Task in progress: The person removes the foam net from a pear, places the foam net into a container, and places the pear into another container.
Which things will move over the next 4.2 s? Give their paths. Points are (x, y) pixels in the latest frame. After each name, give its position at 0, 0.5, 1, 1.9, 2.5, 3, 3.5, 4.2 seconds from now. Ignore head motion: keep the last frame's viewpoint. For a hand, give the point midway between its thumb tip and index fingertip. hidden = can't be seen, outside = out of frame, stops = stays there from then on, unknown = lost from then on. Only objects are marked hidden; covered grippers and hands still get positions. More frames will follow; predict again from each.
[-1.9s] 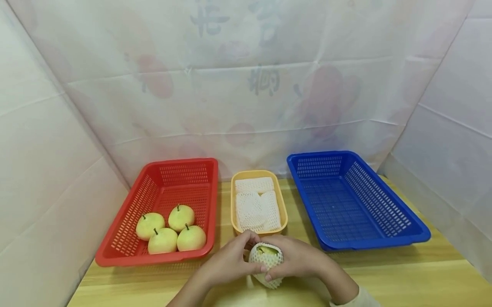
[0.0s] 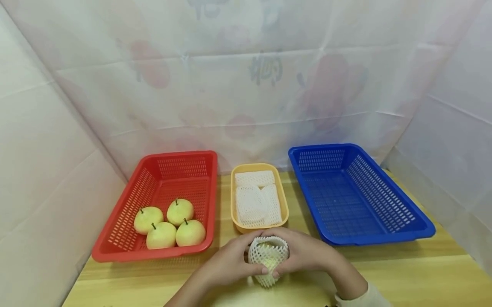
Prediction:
white foam net sleeve: (268, 259) (268, 259) (267, 255) (266, 253) (268, 253) (270, 251) (271, 251) (270, 246)
left hand: (273, 253) (272, 253) (272, 264) (272, 258) stops
right hand: (268, 259) (272, 265) (275, 260) (281, 257) (270, 260) (273, 259) (272, 260) (273, 254)

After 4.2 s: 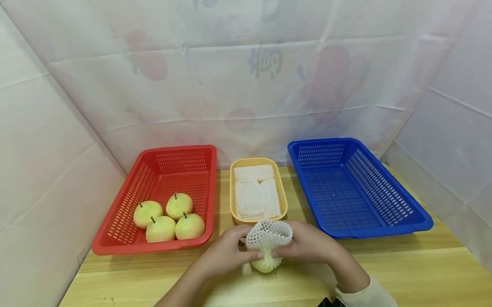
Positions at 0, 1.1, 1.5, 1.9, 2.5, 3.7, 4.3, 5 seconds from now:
white foam net sleeve: (269, 240) (268, 236) (267, 233) (264, 229) (262, 224) (264, 215) (269, 203) (260, 172)
left hand: (269, 249) (266, 240) (264, 237) (260, 232) (257, 228) (258, 225) (272, 247) (273, 247)
right hand: (272, 248) (272, 242) (274, 241) (277, 236) (281, 227) (285, 211) (288, 200) (278, 176)

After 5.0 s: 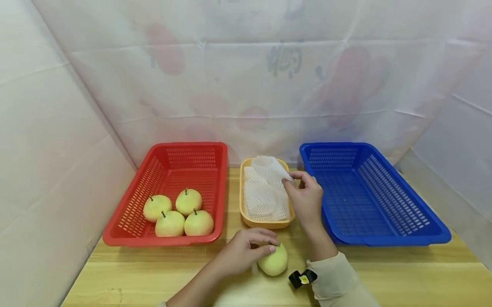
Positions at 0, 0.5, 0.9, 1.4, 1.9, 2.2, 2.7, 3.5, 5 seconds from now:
yellow pear: (272, 258) (268, 258) (269, 260) (268, 260) (268, 260) (268, 261) (268, 261) (268, 261) (266, 242)
white foam net sleeve: (271, 172) (265, 173) (266, 185) (264, 188) (264, 194) (265, 194) (264, 192) (264, 192) (271, 189)
left hand: (282, 250) (280, 248) (281, 250) (281, 251) (281, 252) (281, 251) (281, 252) (280, 252) (277, 242)
right hand: (290, 177) (282, 178) (275, 189) (265, 192) (260, 207) (262, 204) (265, 197) (267, 198) (264, 241)

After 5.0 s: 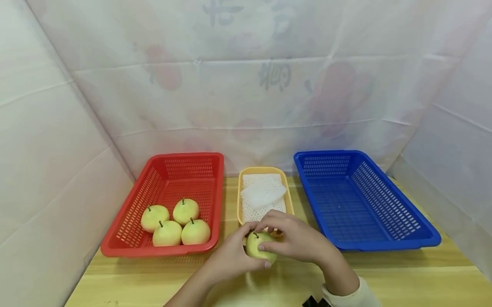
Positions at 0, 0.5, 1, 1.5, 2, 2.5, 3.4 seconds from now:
yellow pear: (261, 247) (255, 234) (239, 211) (209, 201) (175, 180) (169, 190) (172, 202)
left hand: (272, 247) (259, 228) (237, 208) (217, 196) (180, 176) (175, 187) (175, 199)
right hand: (260, 246) (258, 239) (236, 213) (213, 206) (210, 224) (211, 230) (211, 232)

